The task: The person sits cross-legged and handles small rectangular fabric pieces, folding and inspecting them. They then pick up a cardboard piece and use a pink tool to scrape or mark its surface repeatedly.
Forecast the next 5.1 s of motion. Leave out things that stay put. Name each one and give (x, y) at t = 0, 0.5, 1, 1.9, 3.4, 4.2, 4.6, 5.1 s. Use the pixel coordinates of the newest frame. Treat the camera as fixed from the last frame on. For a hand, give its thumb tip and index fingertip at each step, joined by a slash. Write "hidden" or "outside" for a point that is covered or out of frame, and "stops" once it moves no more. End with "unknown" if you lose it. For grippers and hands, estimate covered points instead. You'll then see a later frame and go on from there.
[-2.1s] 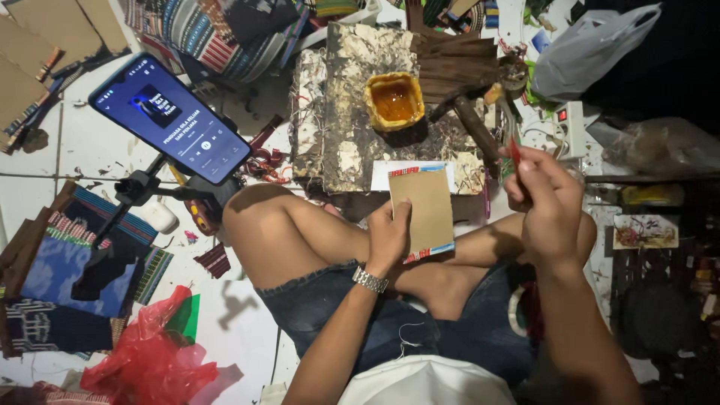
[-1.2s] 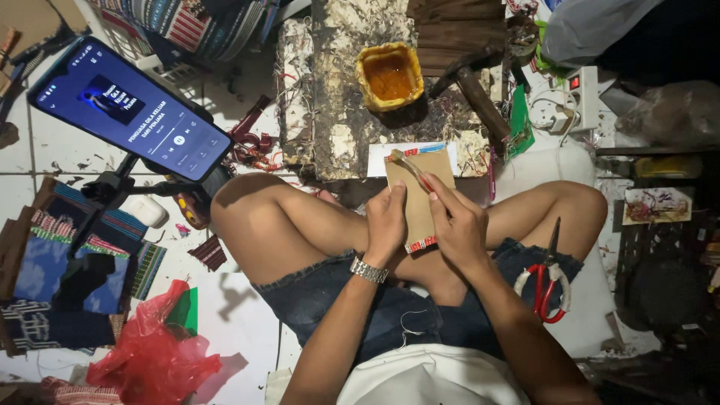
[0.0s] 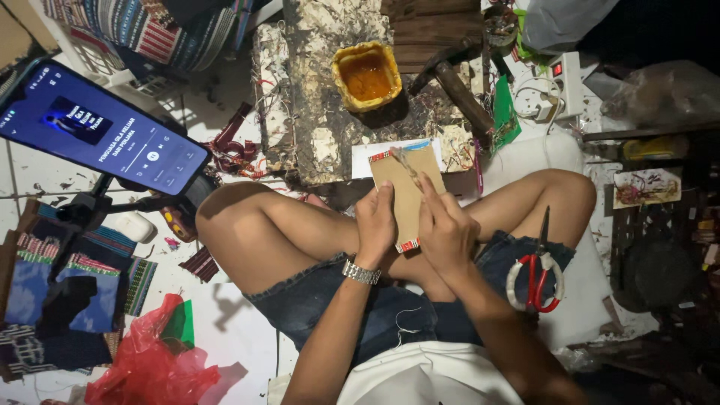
brown cardboard piece with patterned fabric edges: (407, 195) (407, 191) (410, 193) (413, 184) (406, 190) (406, 190) (405, 191) (417, 208)
glue-stained toothbrush with red handle: (415, 175) (422, 173) (446, 174) (393, 180) (416, 176) (431, 159) (437, 160) (483, 178)
right hand: (429, 196)/(423, 175) (435, 196)/(428, 174) (451, 189)/(445, 165) (415, 200)/(404, 180) (423, 197)/(416, 176) (437, 181)/(428, 159) (443, 180)/(435, 159) (493, 190)/(474, 178)

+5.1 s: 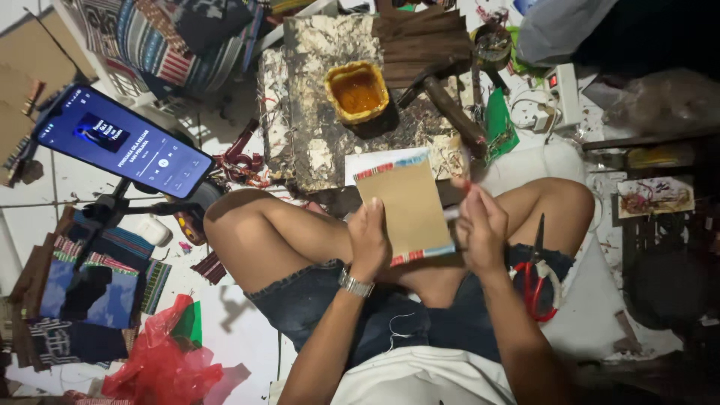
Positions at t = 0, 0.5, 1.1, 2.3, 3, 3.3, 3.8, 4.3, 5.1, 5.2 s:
brown cardboard piece with patterned fabric edges: (405, 210) (444, 265) (454, 266) (434, 274) (399, 217) (401, 215) (402, 221) (394, 209) (384, 192) (384, 191)
glue-stained toothbrush with red handle: (465, 180) (513, 216) (516, 223) (480, 205) (478, 127) (477, 140) stops
pink toothbrush: (468, 166) (468, 166) (468, 166) (468, 166) (468, 166) (468, 166) (484, 154) (534, 149) (430, 181) (425, 181)
left hand: (376, 199)/(389, 214) (407, 234)/(422, 255) (415, 234)/(428, 253) (422, 276)/(418, 272) (390, 218)/(386, 231) (394, 213)/(389, 227) (396, 218)/(389, 232) (390, 207)/(384, 215) (370, 194)/(373, 199) (370, 195)/(374, 200)
right hand: (474, 192)/(458, 182) (492, 250)/(478, 229) (497, 249)/(486, 236) (466, 241)/(486, 235) (489, 133)/(491, 126) (474, 175)/(482, 168) (488, 174)/(492, 167) (527, 181)/(536, 171) (438, 199)/(430, 203) (435, 197)/(427, 201)

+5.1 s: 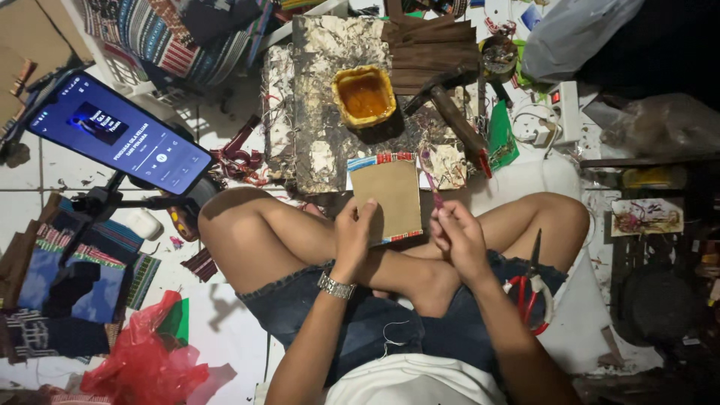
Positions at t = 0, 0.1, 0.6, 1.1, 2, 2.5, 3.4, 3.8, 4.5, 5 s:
pink toothbrush: (434, 191) (430, 191) (421, 167) (409, 174) (413, 171) (424, 162) (394, 107) (386, 108) (493, 101) (404, 177)
left hand: (373, 201)/(375, 205) (373, 201)/(376, 206) (360, 205)/(346, 193) (385, 123)/(389, 128) (267, 141)/(258, 127) (376, 203)/(361, 200) (377, 193)/(382, 202) (376, 195)/(381, 206) (373, 189)/(360, 217) (374, 192)/(383, 215)
right hand: (442, 210)/(433, 213) (439, 208)/(431, 211) (428, 181)/(418, 188) (421, 188)/(412, 191) (416, 179)/(408, 187) (434, 177)/(423, 186) (416, 137)/(403, 115) (407, 133)/(396, 117) (535, 121)/(518, 102) (425, 192)/(414, 178)

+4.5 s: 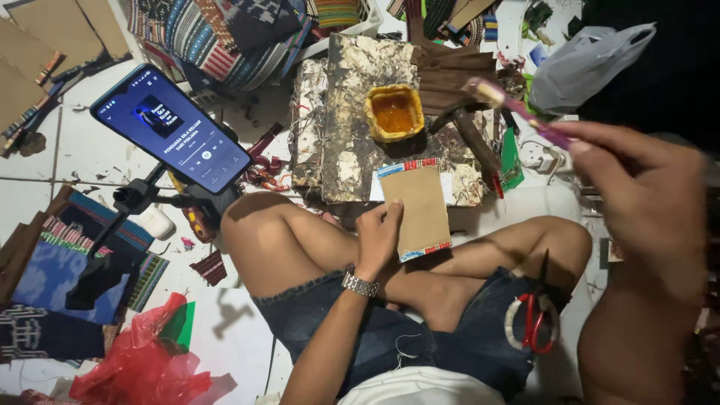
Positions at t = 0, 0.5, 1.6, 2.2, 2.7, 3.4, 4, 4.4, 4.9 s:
pink toothbrush: (534, 124) (435, 190) (426, 194) (434, 195) (432, 191) (438, 132) (428, 124) (495, 143) (476, 179)
left hand: (397, 200)/(384, 227) (396, 203)/(403, 226) (395, 203)/(402, 228) (394, 205)/(401, 228) (392, 205)/(401, 227) (392, 204)/(401, 227) (392, 205)/(398, 229) (394, 200)/(385, 227) (394, 201)/(390, 228)
right hand: (575, 144)/(559, 126) (455, 205)/(446, 191) (442, 211)/(431, 198) (445, 210)/(433, 197) (448, 206)/(439, 193) (453, 151)/(448, 140) (442, 137)/(435, 129) (519, 156)/(511, 143) (495, 187)/(488, 179)

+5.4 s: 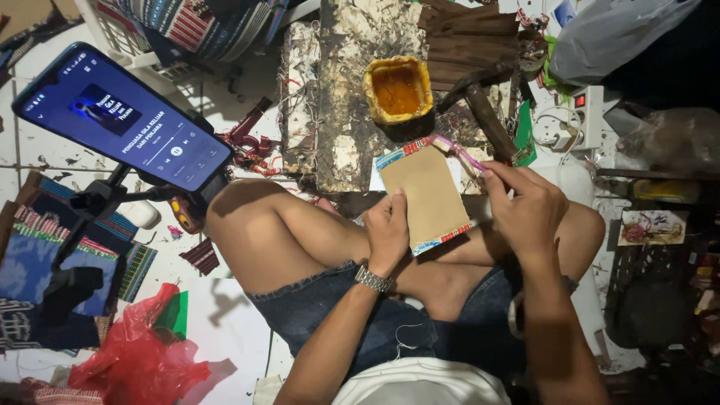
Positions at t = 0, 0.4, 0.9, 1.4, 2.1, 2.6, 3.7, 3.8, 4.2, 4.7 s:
pink toothbrush: (472, 163) (488, 151) (461, 173) (469, 172) (552, 150) (475, 173) (444, 186) (413, 193) (410, 196) (426, 189)
left hand: (395, 193)/(404, 219) (395, 194)/(403, 220) (394, 194)/(404, 219) (395, 194)/(403, 220) (397, 191)/(386, 220) (395, 194)/(404, 218) stops
right hand: (490, 172)/(485, 166) (503, 169)/(497, 162) (478, 190)/(471, 180) (487, 185)/(477, 177) (572, 172)/(557, 147) (487, 192)/(482, 178) (455, 202)/(445, 184) (437, 211)/(423, 195) (432, 211)/(414, 199) (444, 203)/(429, 191)

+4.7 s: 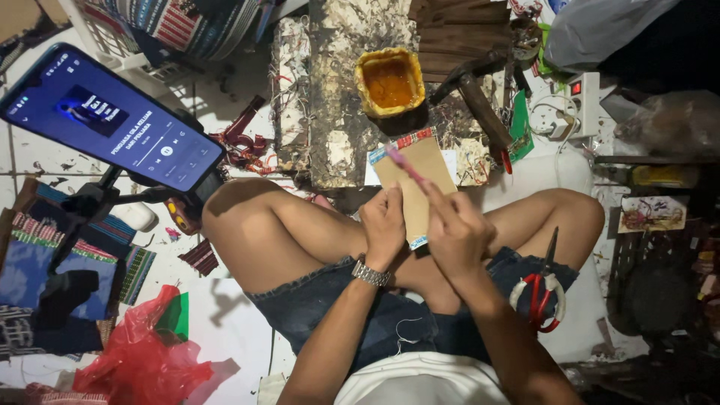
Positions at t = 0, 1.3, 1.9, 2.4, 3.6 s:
brown cardboard piece with patterned fabric edges: (415, 186) (416, 186) (413, 211) (377, 242) outside
pink toothbrush: (419, 180) (461, 161) (528, 183) (458, 166) (425, 202)
left hand: (391, 187)/(399, 213) (388, 187)/(399, 210) (381, 204)/(386, 230) (354, 250)/(360, 278) outside
right hand: (438, 194)/(422, 183) (472, 178)/(464, 166) (534, 191)/(531, 177) (473, 180)/(473, 174) (276, 299)/(268, 292)

